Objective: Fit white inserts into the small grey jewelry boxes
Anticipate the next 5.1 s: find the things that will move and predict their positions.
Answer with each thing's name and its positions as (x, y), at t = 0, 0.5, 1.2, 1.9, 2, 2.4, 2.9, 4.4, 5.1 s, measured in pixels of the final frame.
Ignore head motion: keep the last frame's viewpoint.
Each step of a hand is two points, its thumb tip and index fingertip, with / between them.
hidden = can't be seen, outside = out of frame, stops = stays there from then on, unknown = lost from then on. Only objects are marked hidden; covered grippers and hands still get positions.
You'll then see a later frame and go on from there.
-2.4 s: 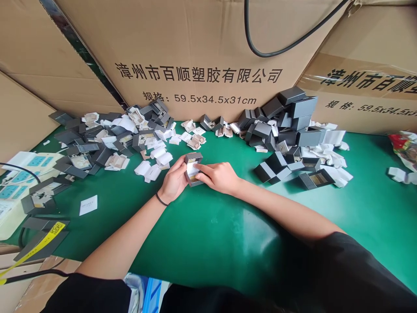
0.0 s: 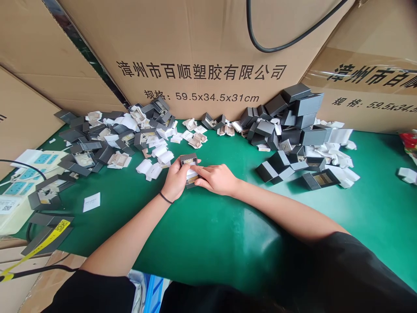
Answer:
small grey jewelry box: (190, 170) (190, 171) (192, 168) (191, 167) (192, 168) (190, 167) (185, 166) (185, 160) (190, 166)
white box insert: hidden hidden hidden hidden hidden hidden (193, 143) (195, 141) (187, 158)
left hand: (191, 163)/(194, 159) (192, 164)/(193, 160) (183, 159)/(193, 153) (182, 157)/(192, 153) (182, 157)/(192, 153) (181, 156)/(192, 154) (169, 151)/(186, 153) (175, 152)/(186, 152) (182, 156)/(188, 153)
right hand: (194, 185)/(191, 167) (192, 186)/(194, 165) (190, 192)/(193, 178) (194, 183)/(198, 172) (194, 183)/(198, 171) (196, 181)/(197, 174) (200, 141)/(199, 141) (200, 137)/(194, 129) (193, 154)/(178, 155)

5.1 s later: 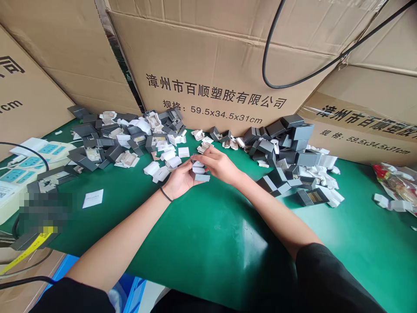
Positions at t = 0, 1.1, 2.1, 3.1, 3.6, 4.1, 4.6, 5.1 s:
small grey jewelry box: (200, 171) (203, 172) (195, 166) (161, 148) (160, 147) (177, 159) (188, 164) (189, 166)
white box insert: (199, 163) (202, 163) hidden hidden (193, 156) (205, 161) (205, 165) (207, 166)
left hand: (193, 161)/(199, 159) (199, 163)/(205, 156) (192, 160)/(198, 152) (154, 141)/(155, 133) (152, 143)/(158, 135) (169, 147)/(182, 142) (181, 154)/(193, 150) (182, 155)/(195, 151)
right hand: (206, 160)/(191, 159) (201, 161)/(201, 150) (197, 174)/(195, 176) (189, 155)/(189, 150) (193, 157)/(194, 149) (210, 168)/(207, 158) (208, 172)/(204, 157) (206, 174)/(203, 159)

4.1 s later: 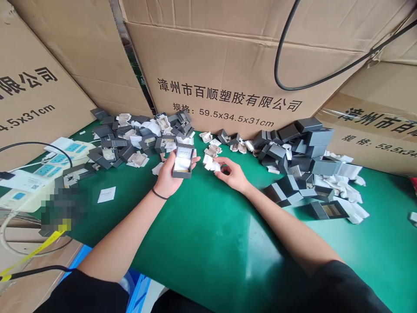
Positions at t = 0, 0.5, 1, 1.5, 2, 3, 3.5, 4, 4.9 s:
small grey jewelry box: (183, 162) (193, 167) (195, 168) (193, 167) (197, 168) stops
white box insert: (210, 163) (211, 168) (212, 169) (214, 168) (220, 159) (213, 165) (212, 166) (212, 166) (214, 163)
left hand: (175, 150)/(188, 145) (187, 157)/(199, 153) (188, 157)/(201, 154) (186, 155)/(195, 152) (196, 161)/(192, 144) (195, 175)/(198, 158) (200, 173)/(196, 158) (199, 172)/(195, 162) (201, 173)/(192, 146)
right hand: (215, 172)/(214, 161) (214, 175)/(210, 160) (211, 177)/(209, 162) (214, 176)/(211, 161) (219, 166)/(223, 153) (213, 172)/(212, 160) (212, 173)/(211, 161) (213, 173)/(211, 162) (215, 170)/(213, 160)

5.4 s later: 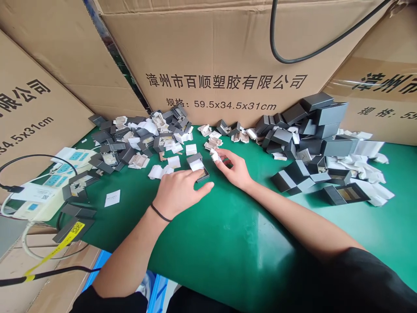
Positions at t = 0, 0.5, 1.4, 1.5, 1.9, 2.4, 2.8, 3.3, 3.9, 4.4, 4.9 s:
white box insert: (215, 156) (215, 157) (212, 161) (212, 161) (213, 166) (212, 170) (213, 170) stops
left hand: (208, 182)/(201, 173) (208, 184)/(200, 169) (195, 168)/(200, 147) (196, 170)/(204, 153) (201, 175)/(202, 157) (203, 175)/(204, 157) (203, 175)/(204, 158) (205, 176)/(205, 159) (205, 176)/(205, 159) (207, 176)/(206, 159) (211, 179)/(207, 161)
right hand: (217, 161)/(214, 151) (218, 161)/(215, 151) (217, 164)/(211, 158) (217, 164)/(211, 159) (221, 167)/(213, 165) (213, 177)/(208, 170) (210, 179)/(207, 169) (216, 173)/(209, 166) (213, 176)/(206, 170) (212, 178)/(206, 168) (210, 179)/(207, 162)

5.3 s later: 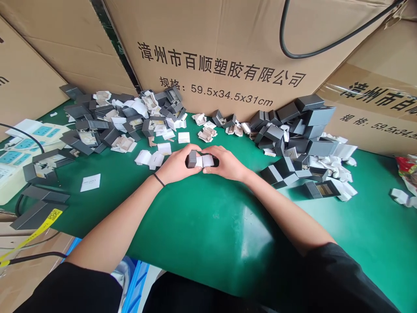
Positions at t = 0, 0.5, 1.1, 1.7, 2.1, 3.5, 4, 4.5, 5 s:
small grey jewelry box: (194, 159) (193, 160) (192, 157) (192, 157) (191, 156) (188, 163) stops
white box insert: (208, 161) (205, 161) (202, 157) (200, 157) (199, 160) (195, 170) stops
left hand: (201, 169)/(200, 152) (200, 169)/(200, 152) (202, 164)/(198, 149) (201, 162)/(197, 151) (201, 166)/(196, 150) (195, 179)/(198, 158) (192, 179)/(200, 154) (194, 177)/(200, 153) (194, 174)/(199, 151)
right hand: (203, 172)/(201, 154) (208, 166)/(201, 155) (207, 167)/(201, 148) (203, 180)/(194, 153) (210, 161)/(204, 144) (202, 174)/(203, 177) (202, 178)/(202, 180) (203, 177)/(201, 178) (208, 176)/(197, 178)

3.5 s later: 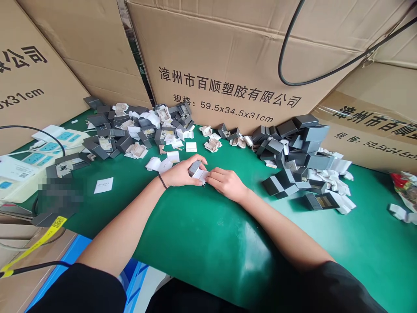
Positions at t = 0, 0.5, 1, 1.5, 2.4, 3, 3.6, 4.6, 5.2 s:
small grey jewelry box: (197, 170) (196, 170) (195, 170) (195, 170) (215, 165) (221, 166) (224, 167) (219, 166) (215, 157)
white box insert: (203, 177) (203, 177) (202, 175) (202, 176) (215, 172) (215, 173) (215, 173) hidden (215, 165)
left hand: (203, 185)/(206, 166) (200, 185)/(208, 162) (202, 183)/(208, 161) (202, 180)/(207, 159) (214, 169)/(214, 165) (213, 167)/(213, 168) (215, 175)/(213, 181) (211, 174)/(216, 160) (210, 165)/(208, 148)
right hand: (209, 181)/(210, 184) (209, 184)/(209, 187) (210, 183)/(207, 184) (214, 183)/(204, 184) (218, 165)/(217, 174) (220, 165)/(217, 165) (223, 164)/(223, 167) (216, 171)/(219, 171) (213, 170)/(213, 156)

